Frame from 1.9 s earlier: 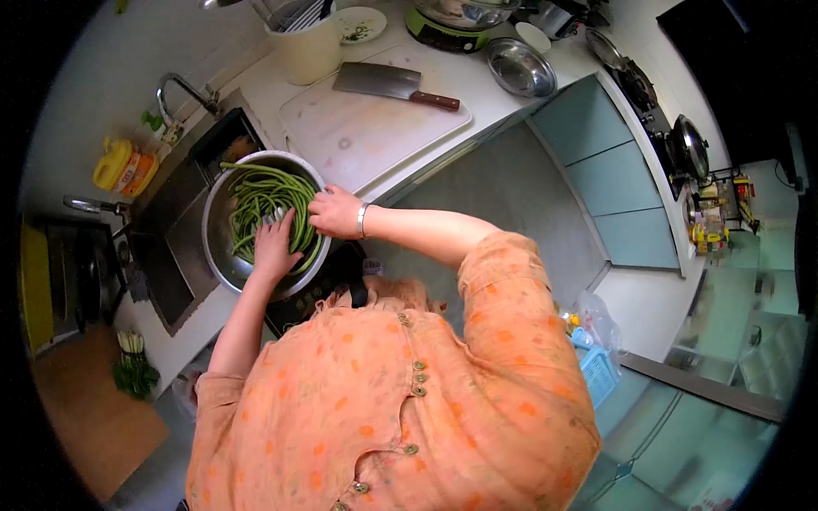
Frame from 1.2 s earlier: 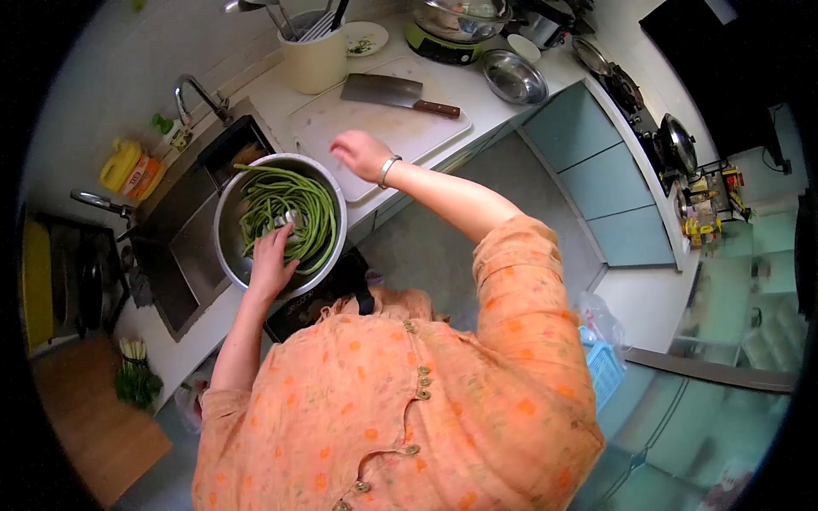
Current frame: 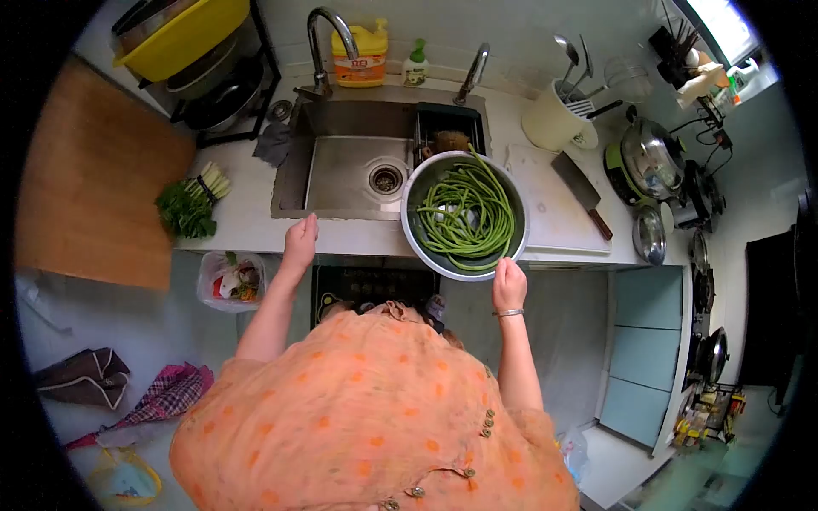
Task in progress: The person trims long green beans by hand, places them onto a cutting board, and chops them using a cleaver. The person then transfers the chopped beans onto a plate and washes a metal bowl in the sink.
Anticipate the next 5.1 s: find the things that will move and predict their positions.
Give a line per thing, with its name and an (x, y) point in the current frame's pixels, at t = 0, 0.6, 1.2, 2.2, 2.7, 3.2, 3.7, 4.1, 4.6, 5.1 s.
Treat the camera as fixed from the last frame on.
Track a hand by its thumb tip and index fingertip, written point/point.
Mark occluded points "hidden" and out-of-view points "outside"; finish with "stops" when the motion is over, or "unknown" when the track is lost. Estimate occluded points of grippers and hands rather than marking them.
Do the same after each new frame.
bunch of long green beans: (468, 215) (468, 215) (468, 215) (468, 215) (460, 222) (452, 221) (459, 219) (450, 218) (456, 220) (459, 220)
left hand: (312, 215)/(312, 235) (391, 193)/(382, 189) (485, 382)/(515, 362) (352, 269)/(360, 239) (415, 239)/(405, 222) (399, 223)/(394, 210) (401, 209)/(391, 186) (441, 191)/(446, 176) (434, 188)/(436, 179) (433, 207)/(441, 179)
right hand: (497, 257)/(496, 266) (502, 336)/(505, 334) (458, 438)/(480, 422) (475, 266)/(492, 241) (473, 214)/(489, 190) (471, 208)/(471, 193) (476, 208)/(479, 193) (469, 207)/(471, 189) (471, 207)/(475, 184) (477, 209)/(481, 189)

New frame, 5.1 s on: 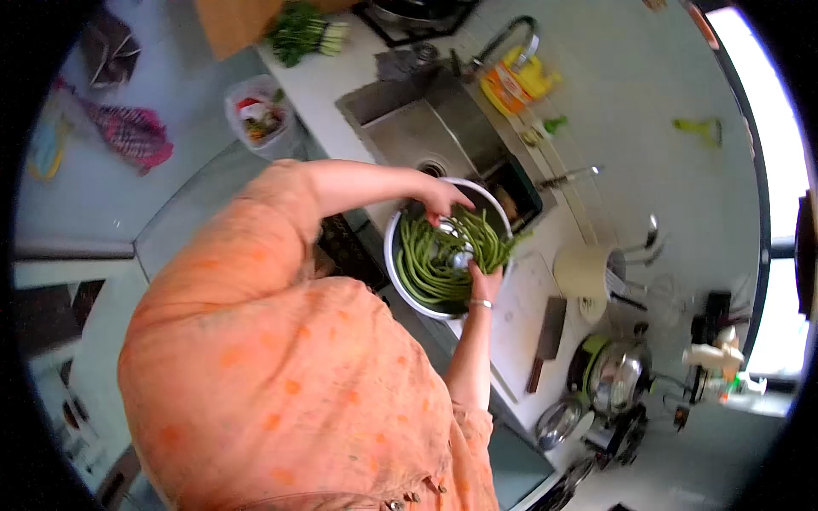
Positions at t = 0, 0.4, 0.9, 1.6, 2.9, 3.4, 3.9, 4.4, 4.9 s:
bunch of long green beans: (449, 255) (453, 253) (451, 255) (449, 257) (466, 257) (452, 258) (452, 259) (447, 262) (445, 265)
left hand: (445, 221)/(472, 211) (413, 194)/(413, 170) (404, 206)/(402, 206) (449, 217)/(451, 215) (455, 231)/(451, 230) (459, 214)/(467, 206) (465, 237)/(461, 248) (464, 242)/(455, 249) (499, 203)/(495, 207)
right hand: (470, 261)/(488, 253) (472, 259)/(484, 250) (484, 259)/(498, 260) (485, 250)/(493, 247) (456, 235)/(453, 239) (500, 251)/(491, 238) (511, 249)/(505, 236) (473, 245)/(474, 247) (506, 219)/(499, 219)

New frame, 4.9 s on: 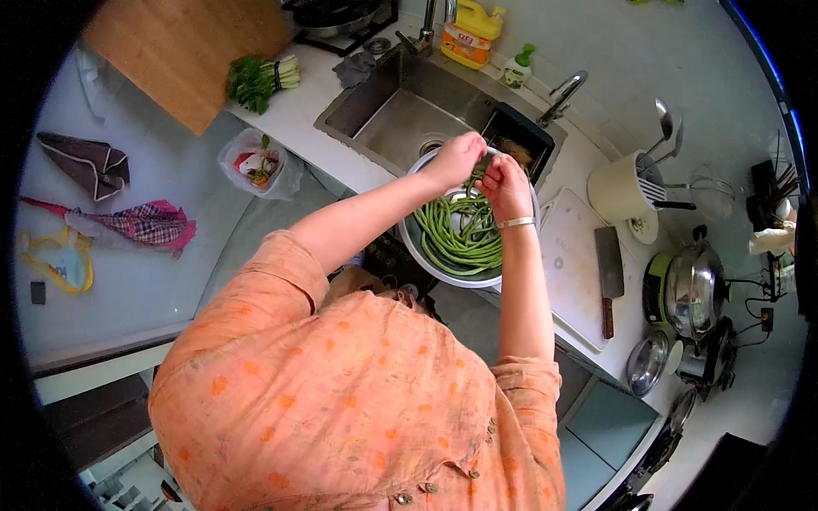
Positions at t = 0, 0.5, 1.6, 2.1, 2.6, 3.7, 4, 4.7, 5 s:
bunch of long green beans: (463, 230) (467, 225) (470, 212) (481, 215) (482, 219) (480, 214) stops
left hand: (485, 146)/(485, 153) (465, 174)/(473, 163) (310, 131)/(314, 135) (471, 242)/(472, 228) (457, 222)/(467, 197) (476, 193)/(474, 190) (484, 197)/(481, 194) (464, 265)/(471, 231) (468, 258)/(476, 241)
right hand: (500, 160)/(493, 162) (492, 190)/(491, 180) (502, 232)/(504, 228) (514, 268)/(527, 267) (504, 268)/(510, 270) (493, 210)/(497, 204) (498, 202)/(500, 200) (519, 275)/(535, 276) (497, 272)/(502, 278)

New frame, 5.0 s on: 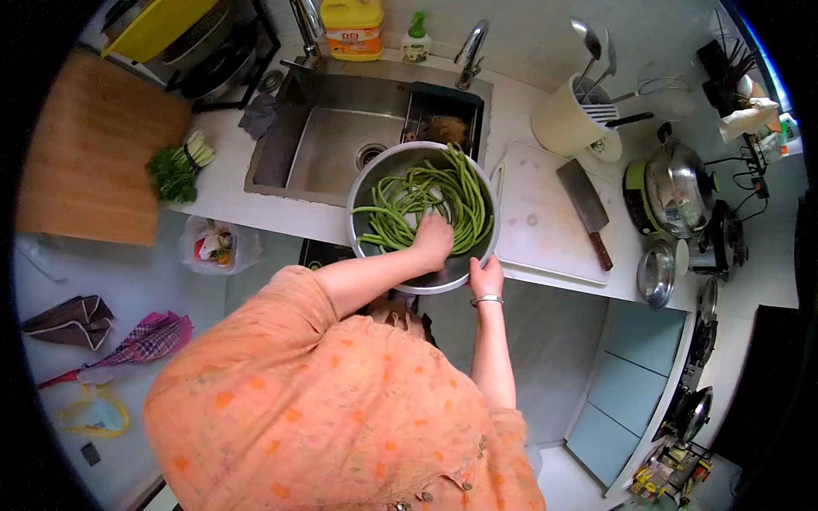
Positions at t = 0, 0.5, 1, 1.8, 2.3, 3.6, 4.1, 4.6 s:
bunch of long green beans: (429, 208) (449, 208) (449, 189) (411, 180) (389, 182) (448, 178) (485, 189) (504, 210)
left hand: (438, 257)/(439, 237) (433, 237)/(448, 220) (450, 201)/(456, 182) (438, 180)/(436, 146) (423, 176)/(414, 153) (424, 150)/(434, 138) (450, 160)/(454, 138) (475, 183)/(484, 164)
right hand: (472, 258)/(480, 261) (476, 251)/(475, 262) (502, 242)/(505, 247) (470, 132)/(457, 145) (456, 193)/(454, 187) (588, 253)/(599, 243) (603, 266)/(614, 256) (603, 260)/(611, 252)

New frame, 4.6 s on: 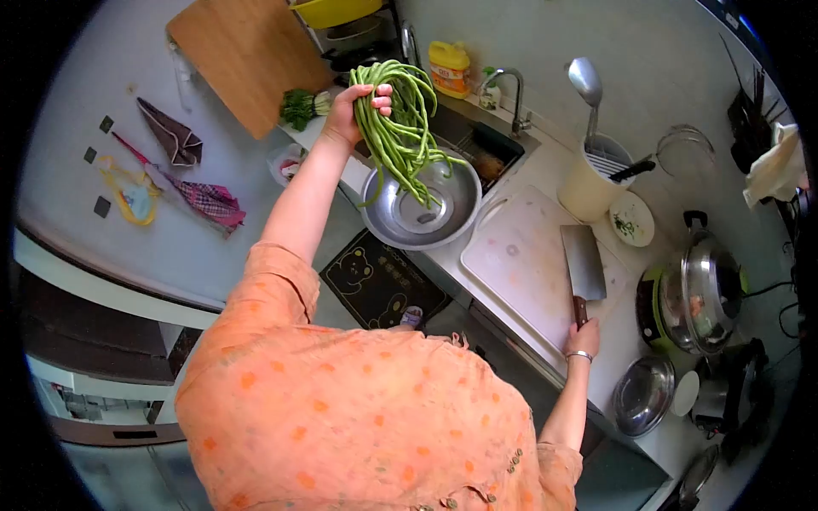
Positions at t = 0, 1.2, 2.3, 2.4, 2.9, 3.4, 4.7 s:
bunch of long green beans: (397, 124) (542, 251) (551, 267) (554, 269) (557, 264) (549, 262) (549, 262)
cleaver with wooden handle: (583, 271) (614, 320) (603, 310) (607, 311) (607, 296) (564, 275) (569, 296)
short green bean piece: hidden (416, 188) (416, 188) (416, 188) (416, 188) (417, 175) (405, 171)
left hand: (367, 88)/(381, 86) (547, 285)/(550, 275) (498, 284)/(543, 273) (503, 276)/(539, 272) (511, 255)/(532, 248) (415, 184)/(415, 183) (407, 171)/(408, 170)
right hand: (574, 327)/(587, 324) (582, 363)/(582, 370) (589, 353)/(594, 357) (589, 355)/(593, 360) (574, 347)/(578, 347) (509, 304)/(512, 309) (527, 335)/(529, 343)

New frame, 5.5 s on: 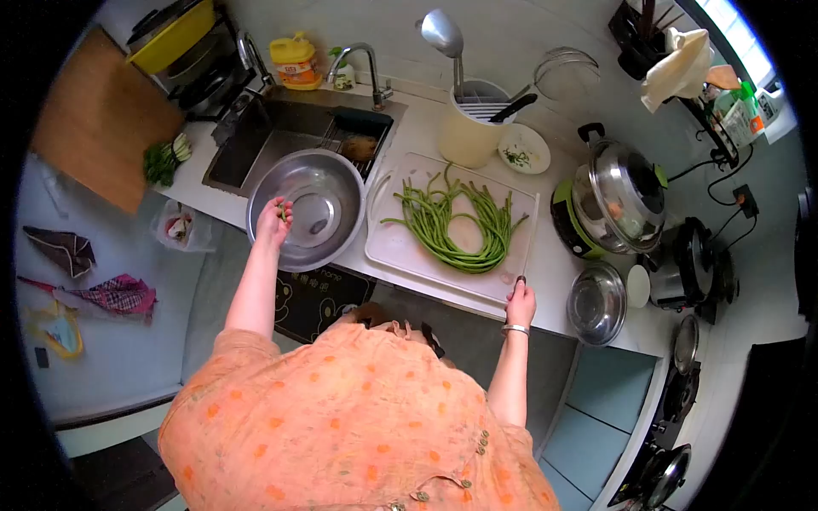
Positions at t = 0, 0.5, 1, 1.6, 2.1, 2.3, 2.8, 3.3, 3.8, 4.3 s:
dish drawer: hidden hidden hidden (469, 315) (469, 310) (481, 328) (477, 354) (462, 360) (462, 360) (475, 348)
left hand: (281, 204)/(282, 197) (272, 200)/(278, 204) (280, 201)/(281, 204) (284, 186)/(293, 190) (357, 235)/(361, 242) (405, 323)/(402, 328) (398, 361)/(402, 374) (391, 365)/(399, 379) (394, 362)/(402, 373) (398, 347)/(402, 361)
right hand: (518, 280)/(514, 289) (506, 273)/(514, 283) (508, 263)/(521, 265) (491, 312)/(493, 307) (496, 317)/(492, 316) (492, 338)/(484, 338) (479, 387)/(473, 400) (535, 320)/(542, 317) (540, 317)/(541, 318) (551, 398)/(550, 387)

